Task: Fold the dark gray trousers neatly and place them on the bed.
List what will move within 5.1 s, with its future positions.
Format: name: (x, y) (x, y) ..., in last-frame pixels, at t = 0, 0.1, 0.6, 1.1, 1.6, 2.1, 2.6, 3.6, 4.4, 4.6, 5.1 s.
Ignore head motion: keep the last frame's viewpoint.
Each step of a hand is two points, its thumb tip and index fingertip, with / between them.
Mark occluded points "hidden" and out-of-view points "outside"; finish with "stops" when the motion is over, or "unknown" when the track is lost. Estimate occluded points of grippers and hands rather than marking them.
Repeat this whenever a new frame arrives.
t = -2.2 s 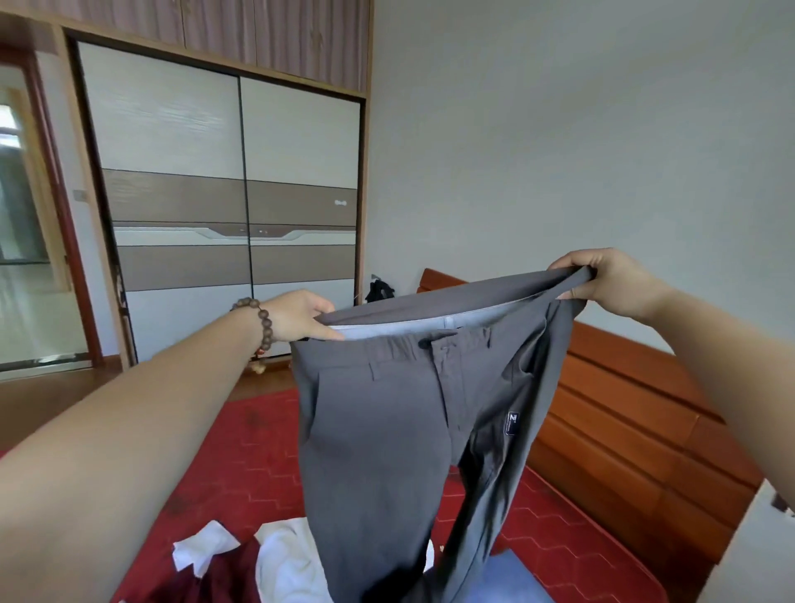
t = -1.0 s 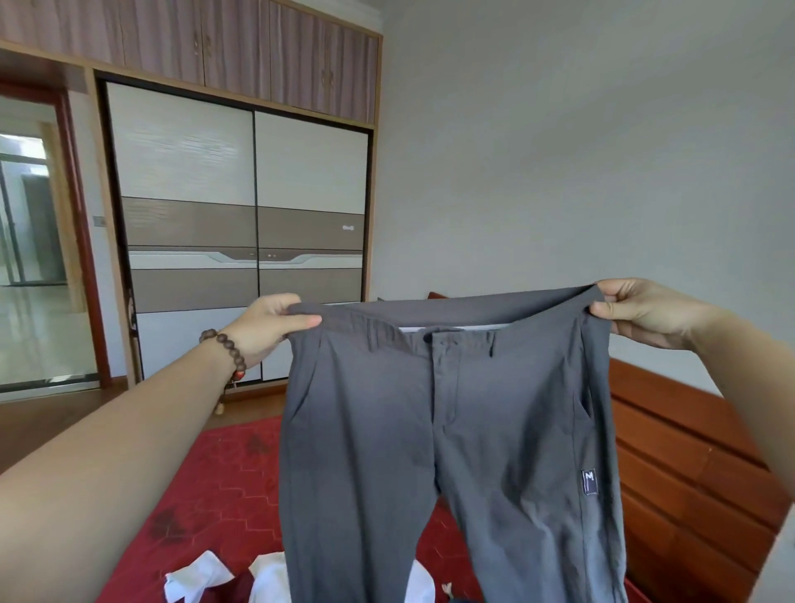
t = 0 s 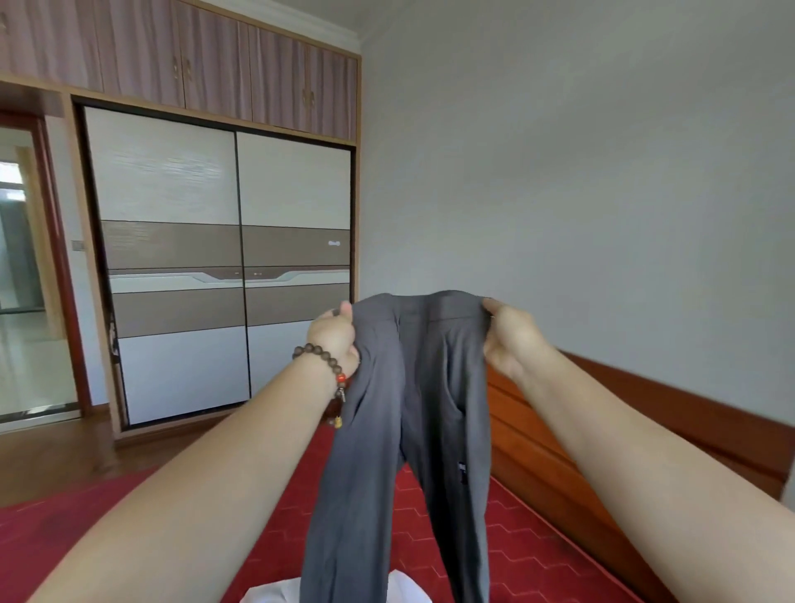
dark gray trousers: (407, 435) (407, 431) (408, 453) (402, 437) (391, 445) (378, 455) (404, 426) (389, 444) (375, 516) (362, 538) outside
left hand: (346, 300)/(351, 315) (365, 292)/(372, 300) (403, 308)/(407, 295) (382, 352)/(370, 350) (397, 330)/(387, 338) (367, 390)/(363, 376) (400, 471)/(388, 475) (269, 428)/(271, 416) (274, 527)/(281, 512) (256, 555)/(285, 528) outside
right hand: (477, 307)/(465, 300) (442, 300)/(430, 298) (413, 315)/(411, 266) (419, 269)/(432, 271) (424, 319)/(422, 303) (379, 315)/(387, 302) (419, 280)/(421, 273) (565, 377)/(564, 371) (497, 480)/(498, 477) (481, 501)/(477, 492) outside

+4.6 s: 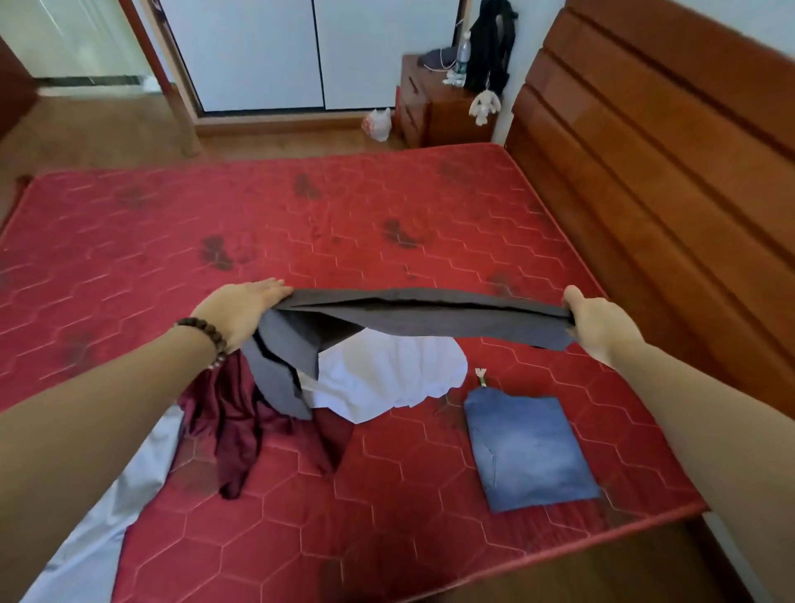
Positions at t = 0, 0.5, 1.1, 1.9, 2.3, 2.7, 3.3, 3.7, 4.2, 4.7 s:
dark gray trousers: (391, 317) (389, 452) (393, 493) (380, 488) (389, 486) (355, 525) (356, 511) (384, 508) (386, 493) (350, 482)
left hand: (252, 305)/(292, 282) (316, 507)/(354, 477) (365, 587)/(378, 532) (285, 521)/(279, 506) (260, 537)/(251, 527) (203, 547)/(193, 544) (259, 483)/(250, 470) (243, 511)/(241, 466) (220, 539)/(214, 528) (98, 585)/(77, 579)
right hand: (573, 323)/(573, 311) (549, 478)/(513, 448) (496, 486)/(496, 464) (307, 504)/(314, 468) (345, 509)/(338, 503) (350, 484)/(344, 482) (301, 450)/(303, 450) (360, 446)/(365, 414) (279, 503)/(293, 498) (267, 494)/(288, 487)

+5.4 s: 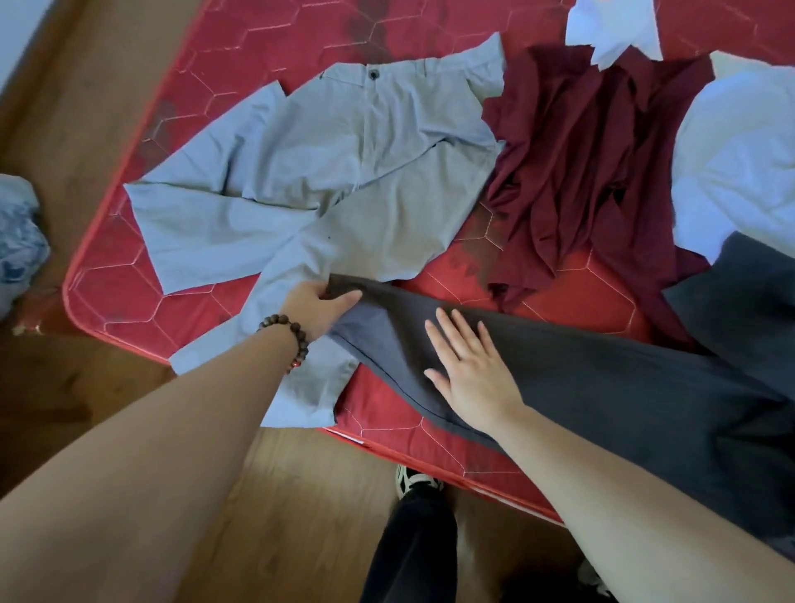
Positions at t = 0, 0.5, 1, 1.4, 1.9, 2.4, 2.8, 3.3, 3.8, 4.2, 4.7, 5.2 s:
dark gray trousers: (683, 416) (648, 403) (689, 430) (689, 430) (683, 433) (744, 451) (674, 438) (670, 411) (611, 417) (633, 418) stops
left hand: (357, 292)/(348, 300) (319, 305)/(305, 288) (518, 387)/(498, 338) (631, 405)/(633, 356) (775, 351)/outside (516, 296)/(532, 289) (336, 308)/(365, 288) (329, 294)/(315, 290) (336, 296)/(315, 280) (553, 394)/(543, 347) (699, 438)/(698, 392) (646, 398)/(631, 347)
right hand: (431, 369)/(434, 327) (389, 377)/(389, 337) (568, 382)/(593, 347) (644, 402)/(662, 358) outside (671, 422)/(692, 392) (548, 401)/(566, 382) (556, 348)/(582, 341) (577, 325)/(600, 338) (555, 401)/(563, 362) (729, 398)/(743, 360) (713, 410)/(734, 375)

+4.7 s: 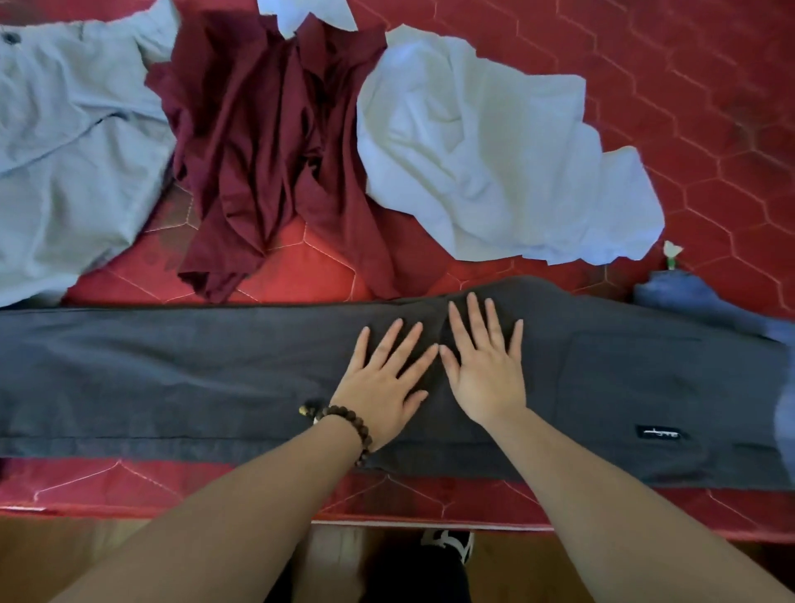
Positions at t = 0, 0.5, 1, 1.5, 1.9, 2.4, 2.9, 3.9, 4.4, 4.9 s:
dark gray trousers: (435, 392) (435, 392) (435, 392) (345, 375) (380, 375) (516, 378) (514, 376) (539, 394) (402, 394) (402, 394)
left hand: (423, 390)/(426, 345) (375, 363)/(359, 315) (117, 381)/(95, 334) (19, 377)/outside (11, 363)/(12, 293) (408, 373)/(383, 315) (581, 439)/(565, 386) (399, 354)/(395, 334) (243, 409)/(225, 359) (285, 417)/(281, 371)
right hand: (445, 344)/(457, 306) (433, 360)/(452, 322) (168, 398)/(190, 342) (42, 408)/(59, 353) (23, 322)/(18, 341) (462, 329)/(446, 324) (746, 393)/(738, 407) (719, 400)/(737, 410) (526, 401)/(557, 367) (312, 356)/(293, 323)

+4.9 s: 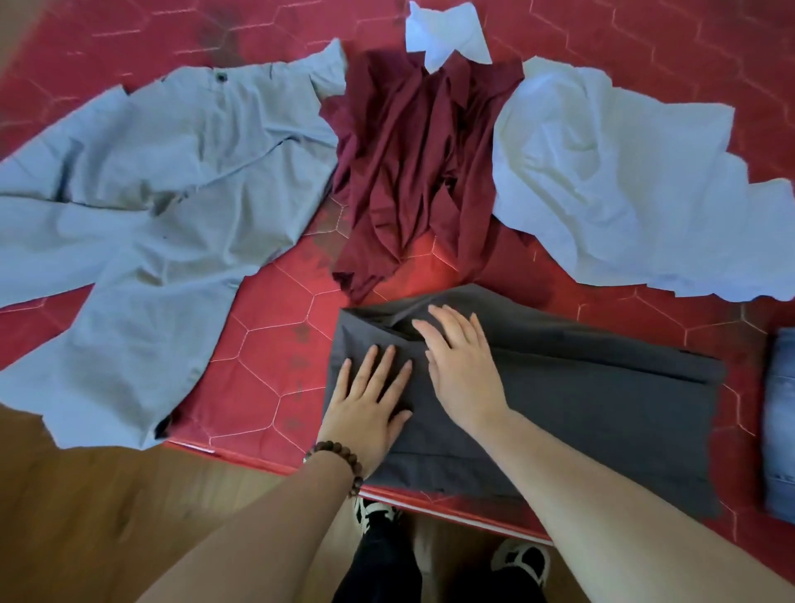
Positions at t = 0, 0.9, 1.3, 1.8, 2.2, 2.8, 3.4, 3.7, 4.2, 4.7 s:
dark gray trousers: (522, 398) (503, 381) (506, 386) (506, 403) (506, 403) (506, 403) (506, 403) (519, 407) (615, 424) (611, 413)
left hand: (404, 408)/(400, 367) (359, 360)/(361, 318) (363, 346)/(349, 336) (410, 384)/(420, 349) (500, 421)/(488, 372) (490, 416)/(482, 370) (402, 384)/(384, 342) (361, 398)/(357, 351) (534, 431)/(542, 357) (618, 437)/(602, 378)
right hand: (434, 357)/(420, 325) (395, 330)/(391, 324) (388, 334)/(410, 337) (434, 381)/(431, 349) (538, 411)/(544, 368) (555, 414)/(562, 371) (521, 346)/(540, 312) (435, 419)/(435, 375) (517, 356)/(481, 361) (704, 401)/(690, 389)

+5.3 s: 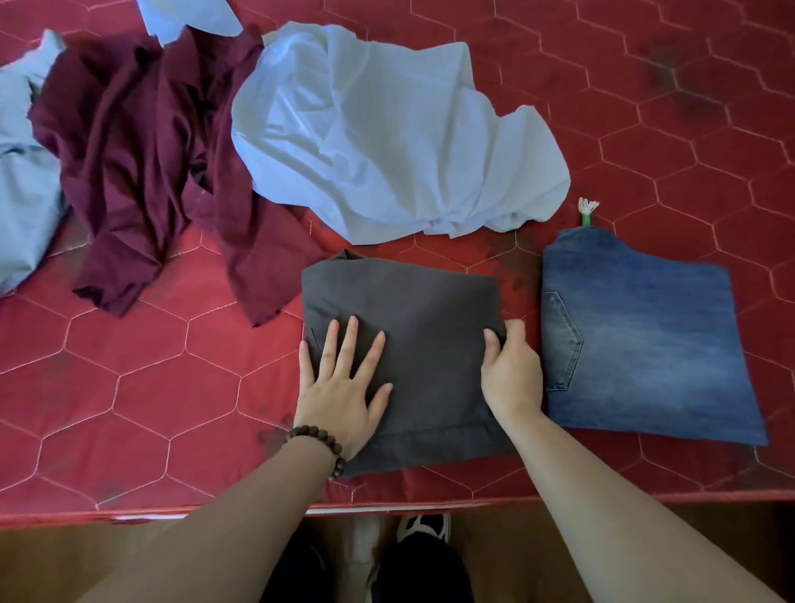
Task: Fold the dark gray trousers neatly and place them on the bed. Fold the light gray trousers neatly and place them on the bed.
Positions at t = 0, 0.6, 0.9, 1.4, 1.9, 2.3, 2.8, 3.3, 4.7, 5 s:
dark gray trousers: (407, 363) (406, 370) (406, 370) (406, 370) (443, 351) (447, 345) (447, 345) (447, 345) hidden hidden
folded blue jeans: (646, 342) (646, 342) (646, 342) (646, 342) (646, 342) (646, 342) (622, 348) (547, 324) (628, 350) (647, 353)
left hand: (387, 380)/(377, 335) (399, 322)/(385, 276) (407, 399)/(391, 344) (361, 381)/(343, 336) (401, 355)/(391, 314) (550, 371)/(542, 329) (615, 340)/(603, 290) (515, 309)/(522, 257) (595, 385)/(573, 326) (554, 376)/(534, 317)
right hand: (491, 328)/(501, 325) (431, 311)/(441, 276) (406, 378)/(416, 335) (445, 366)/(476, 329) (491, 331)/(507, 293) (641, 355)/(675, 314) (687, 353)/(727, 316) (628, 330)/(636, 314) (681, 362)/(734, 325) (611, 383)/(634, 342)

